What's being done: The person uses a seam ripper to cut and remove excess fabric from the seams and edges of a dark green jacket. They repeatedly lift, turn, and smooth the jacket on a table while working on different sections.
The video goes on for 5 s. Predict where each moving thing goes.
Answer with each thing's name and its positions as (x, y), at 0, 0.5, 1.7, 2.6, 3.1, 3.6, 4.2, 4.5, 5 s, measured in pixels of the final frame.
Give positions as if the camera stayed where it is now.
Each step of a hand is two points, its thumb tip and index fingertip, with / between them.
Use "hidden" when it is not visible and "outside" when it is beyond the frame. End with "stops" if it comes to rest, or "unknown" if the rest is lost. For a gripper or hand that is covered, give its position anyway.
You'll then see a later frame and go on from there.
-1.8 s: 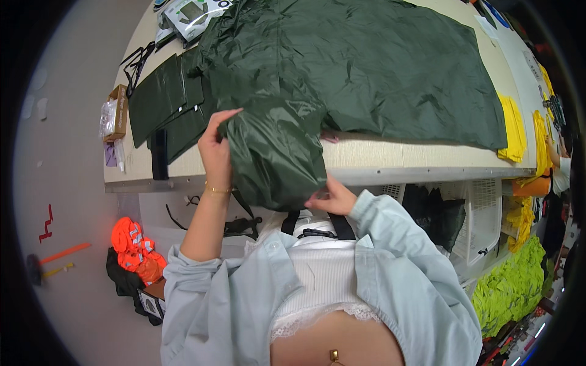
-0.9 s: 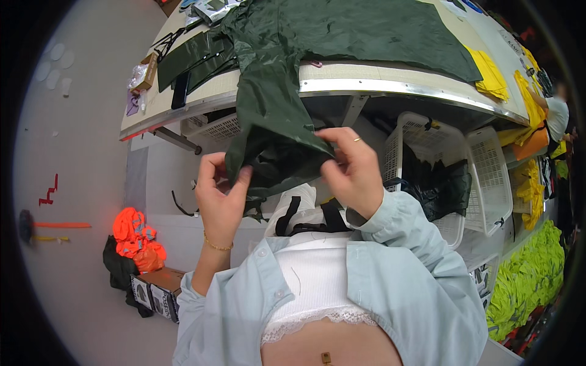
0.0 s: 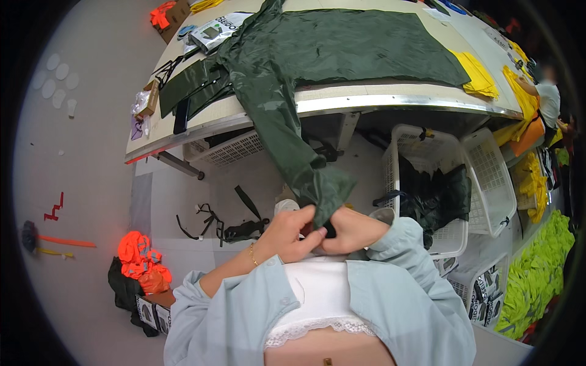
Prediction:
dark green jacket: (325, 50) (300, 35) (266, 13) (358, 48) (372, 48) (373, 43) (366, 43) stops
left hand: (320, 233)/(323, 223) (236, 108)/(232, 98) (242, 92)/(244, 86) (296, 82)/(301, 70) (273, 80)/(274, 68) (277, 60)/(267, 55) (298, 46)/(302, 41) (303, 60)/(302, 51) (300, 58)/(298, 50)
right hand: (323, 240)/(307, 220) (361, 207)/(350, 183) outside (472, 101)/(469, 111) (480, 101)/(480, 107) (489, 97)/(494, 94) (438, 62)/(443, 53) (434, 61)/(437, 54) (431, 57)/(434, 49)

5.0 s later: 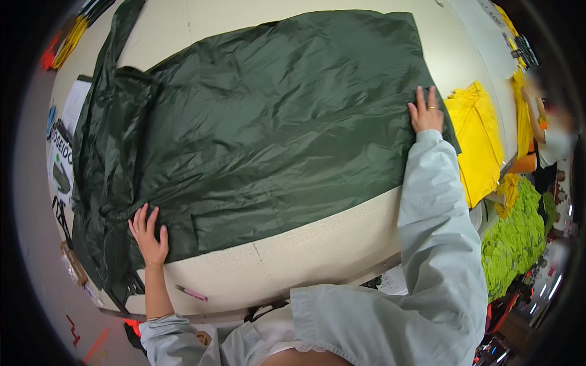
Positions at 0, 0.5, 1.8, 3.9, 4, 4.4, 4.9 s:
dark green jacket: (261, 142) (209, 168) (173, 193) (136, 190) (90, 232) (141, 194) (151, 182)
right hand: (410, 105)/(420, 88) (338, 160)/(347, 124) (223, 241)/(225, 233) unknown

